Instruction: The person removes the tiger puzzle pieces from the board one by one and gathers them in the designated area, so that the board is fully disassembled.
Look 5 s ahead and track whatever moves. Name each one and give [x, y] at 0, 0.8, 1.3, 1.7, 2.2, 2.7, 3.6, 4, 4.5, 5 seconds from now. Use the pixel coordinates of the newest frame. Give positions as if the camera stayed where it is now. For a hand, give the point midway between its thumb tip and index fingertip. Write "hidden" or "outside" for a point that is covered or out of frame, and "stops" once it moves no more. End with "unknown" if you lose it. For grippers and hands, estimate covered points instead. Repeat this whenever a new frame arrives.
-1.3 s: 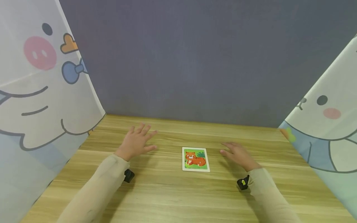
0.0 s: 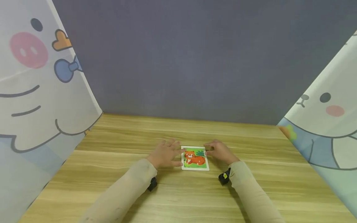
left hand: [183, 160] [191, 163] [189, 164] [189, 163] [188, 161] [189, 163] [187, 164] stops
right hand: [205, 152] [202, 154] [202, 153] [202, 153] [202, 154] [202, 154] [200, 155] stops

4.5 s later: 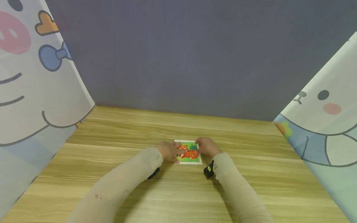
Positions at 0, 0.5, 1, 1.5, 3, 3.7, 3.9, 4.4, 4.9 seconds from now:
right hand: [195, 151] [193, 151] [190, 151] [190, 153] [190, 154] [187, 152] [187, 152] [188, 152] [195, 153]

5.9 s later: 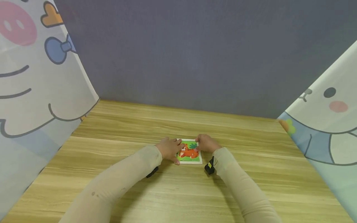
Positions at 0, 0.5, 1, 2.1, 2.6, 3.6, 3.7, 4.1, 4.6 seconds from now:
green leaf corner puzzle piece: [193, 145] [193, 145] [193, 145] [193, 145] [191, 146] [193, 144] [195, 143] [201, 140] [210, 140]
right hand: [195, 150] [194, 148] [194, 148] [192, 150] [193, 150] [195, 144] [197, 143] [202, 140] [212, 140]

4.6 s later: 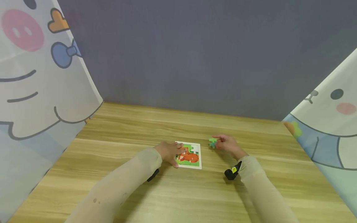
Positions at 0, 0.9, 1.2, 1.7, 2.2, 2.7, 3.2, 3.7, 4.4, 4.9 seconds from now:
green leaf corner puzzle piece: [213, 142] [226, 147] [230, 147] [233, 146] [230, 141] [227, 142] [226, 144] [225, 145] hidden hidden
right hand: [215, 142] [229, 147] [234, 148] [239, 145] [235, 141] [232, 141] [231, 145] [230, 146] [220, 147] [215, 149]

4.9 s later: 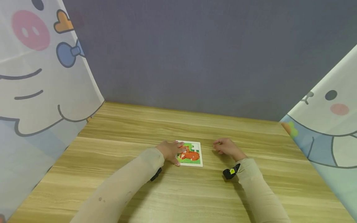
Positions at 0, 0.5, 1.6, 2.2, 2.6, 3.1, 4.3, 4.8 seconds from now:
right hand: [214, 148] [205, 150] [197, 156] [197, 156] [197, 156] [196, 155] stops

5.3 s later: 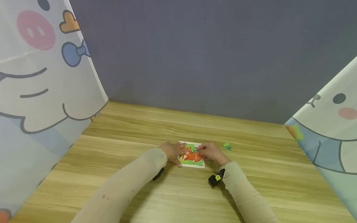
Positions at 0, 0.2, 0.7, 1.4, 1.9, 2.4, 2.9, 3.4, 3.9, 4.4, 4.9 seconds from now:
orange tiger tail puzzle piece: [198, 157] [198, 157] [197, 156] [197, 156] [200, 154] [199, 155] [200, 153] [200, 155] [200, 156] [200, 156] [210, 153]
right hand: [197, 155] [197, 157] [196, 158] [199, 156] [201, 155] [201, 157] [203, 156] [203, 158] [204, 158] [204, 157] [213, 155]

